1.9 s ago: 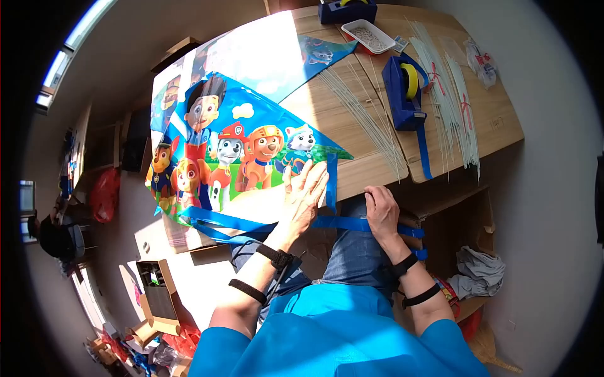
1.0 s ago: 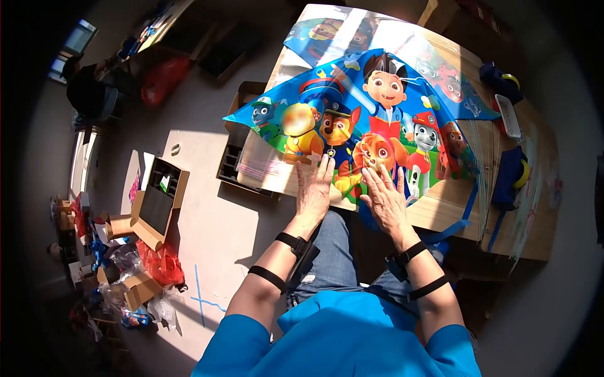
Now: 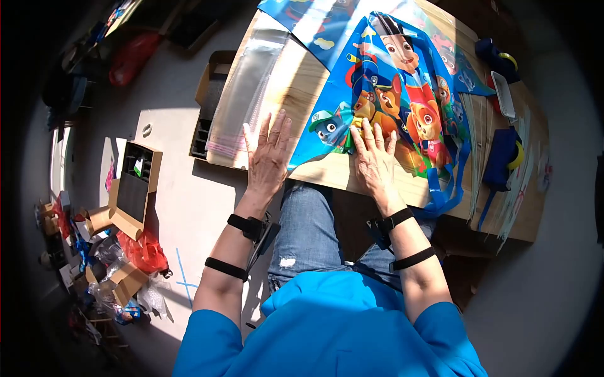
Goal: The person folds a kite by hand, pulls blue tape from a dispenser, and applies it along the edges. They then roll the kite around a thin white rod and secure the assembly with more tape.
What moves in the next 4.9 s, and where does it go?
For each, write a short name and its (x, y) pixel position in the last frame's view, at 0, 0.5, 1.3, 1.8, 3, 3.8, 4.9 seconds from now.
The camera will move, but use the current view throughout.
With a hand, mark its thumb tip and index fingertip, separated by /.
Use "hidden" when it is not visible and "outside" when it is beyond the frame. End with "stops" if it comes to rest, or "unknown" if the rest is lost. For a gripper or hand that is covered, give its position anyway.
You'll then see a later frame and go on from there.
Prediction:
blue ribbon strip: (485, 210) (485, 210) (488, 200) (487, 205) (492, 201) (475, 242) (393, 245)
left hand: (286, 148)/(291, 122) (305, 165)/(305, 138) (291, 156)/(292, 135) (327, 171)/(336, 148) (479, 197)/(471, 199) (478, 222)/(468, 243) (390, 263)/(386, 228)
right hand: (360, 155)/(350, 129) (364, 154)/(369, 128) (475, 216)/(477, 223) (490, 219)/(485, 222) (490, 215)/(493, 213) (472, 256)/(470, 243) (409, 256)/(393, 244)

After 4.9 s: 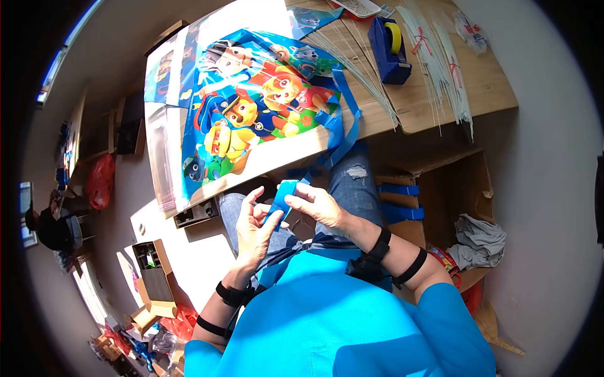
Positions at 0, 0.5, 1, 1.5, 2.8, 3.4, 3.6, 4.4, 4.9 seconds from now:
blue ribbon strip: (282, 198) (221, 230) (217, 221) (224, 207) (206, 223) stops
left hand: (281, 215)/(263, 188) (205, 231)/(227, 216) (212, 219)/(222, 215) (185, 229)/(191, 224) (194, 217)/(188, 200) unknown
right hand: (288, 198)/(278, 197) (240, 247)/(245, 254) (221, 212)/(229, 215) (213, 195)/(216, 198) (198, 196)/(187, 192) stops

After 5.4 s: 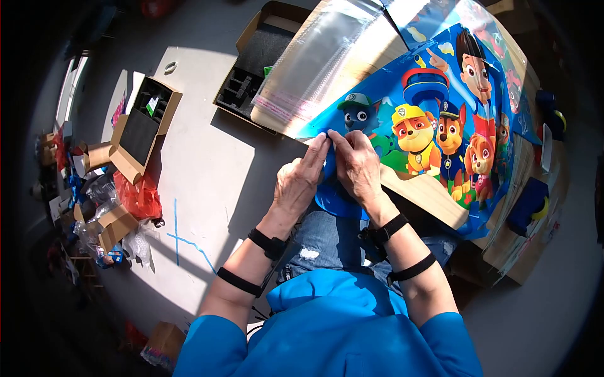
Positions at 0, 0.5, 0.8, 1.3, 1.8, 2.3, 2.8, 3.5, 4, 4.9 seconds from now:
piece of clear tape: hidden hidden hidden (529, 224) (528, 237) (520, 240) (485, 212) (338, 134) (325, 132) (324, 133)
right hand: (341, 148)/(333, 131) (449, 217)/(448, 213) (523, 244)/(521, 241) (529, 225)/(525, 228) (533, 239)/(530, 240) (520, 240)/(516, 243) (510, 248)/(508, 247) (345, 131)/(343, 133) (330, 128)/(329, 134) (328, 129)/(330, 130)

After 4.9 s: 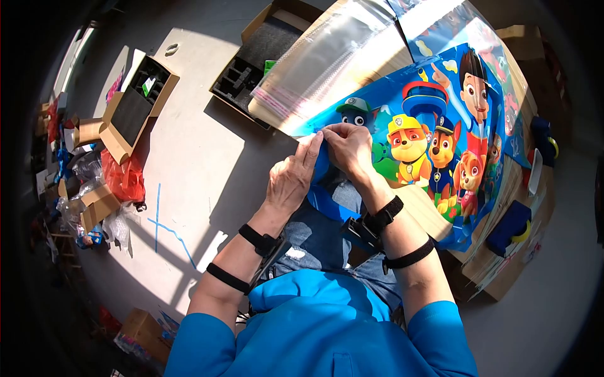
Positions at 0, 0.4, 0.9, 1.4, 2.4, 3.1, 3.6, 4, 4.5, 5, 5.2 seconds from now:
blue cartoon-print kite: (455, 141) (455, 141) (455, 141) (455, 141) (455, 141) (455, 141) (454, 142) (447, 131) (459, 154) (434, 229) (438, 234)
blue ribbon strip: (323, 201) (324, 202) (325, 201) (327, 199) (374, 248) (374, 248) (374, 248) (374, 248) (374, 248) hidden hidden
blue ribbon strip: hidden hidden hidden hidden (409, 301) (501, 252) (501, 276) stops
left hand: (306, 161)/(318, 133) (304, 163)/(314, 142) (308, 165)/(321, 142) (308, 167)/(323, 142) (384, 206)/(403, 213) (358, 246)/(363, 228) (391, 238)/(396, 227) (362, 237)/(367, 226) (399, 229)/(410, 214) (453, 210)/(475, 205) (475, 240)/(481, 238)
right hand: (324, 130)/(326, 131) (323, 131)/(325, 132) (324, 131)/(325, 132) (318, 132)/(342, 118) (412, 315)/(403, 314) (520, 260)/(527, 262) (474, 238)/(484, 233) (459, 209)/(463, 208) (465, 238)/(469, 240) (476, 319)/(482, 310) (484, 309)/(490, 303)

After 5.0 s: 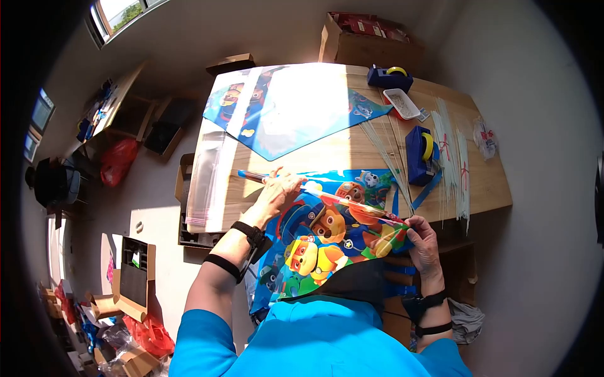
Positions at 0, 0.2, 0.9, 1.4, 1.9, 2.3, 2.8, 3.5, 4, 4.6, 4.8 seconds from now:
blue cartoon-print kite: (330, 217) (328, 216) (305, 216) (317, 202) (320, 202) (322, 210) (315, 211) (290, 221) (297, 196) (285, 194) (283, 199)
left hand: (300, 193)/(306, 177) (291, 191)/(291, 186) (236, 188)/(239, 167) (230, 184)/(229, 178) (244, 217)/(241, 208) (264, 236)/(267, 215) (261, 230)/(261, 226) (229, 222)/(227, 217) (210, 182)/(215, 174) (197, 178)/(203, 169) (194, 177)/(199, 169)
right hand: (408, 230)/(408, 220) (416, 218)/(418, 210) (359, 204)/(357, 194) (393, 187)/(393, 180) (406, 196)/(404, 190) (405, 202)/(406, 198) (371, 218)/(373, 203) (386, 217)/(392, 212) (410, 196)/(414, 188) (382, 193)/(385, 180) (390, 190)/(391, 185)

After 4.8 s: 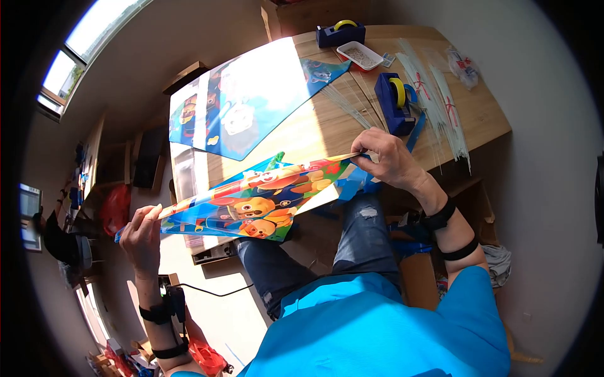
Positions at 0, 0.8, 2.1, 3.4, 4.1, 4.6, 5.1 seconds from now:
blue cartoon-print kite: (260, 196) (289, 189) (279, 215) (269, 213) (181, 34) (243, 88) (266, 165)
blue ribbon strip: hidden hidden hidden hidden (289, 172) (263, 124) (241, 80)
left hand: (157, 215)/(158, 207) (236, 218)/(230, 197) (251, 252)/(251, 243) (223, 223)/(220, 218) (105, 52)/(103, 50) (202, 152)/(205, 140) (249, 217)/(248, 211)
right hand: (355, 157)/(354, 151) (363, 139)/(366, 136) (315, 223)/(303, 216) (333, 196)/(332, 190) (426, 17)/(430, 14) (457, 107)/(458, 95) (513, 111)/(514, 106)

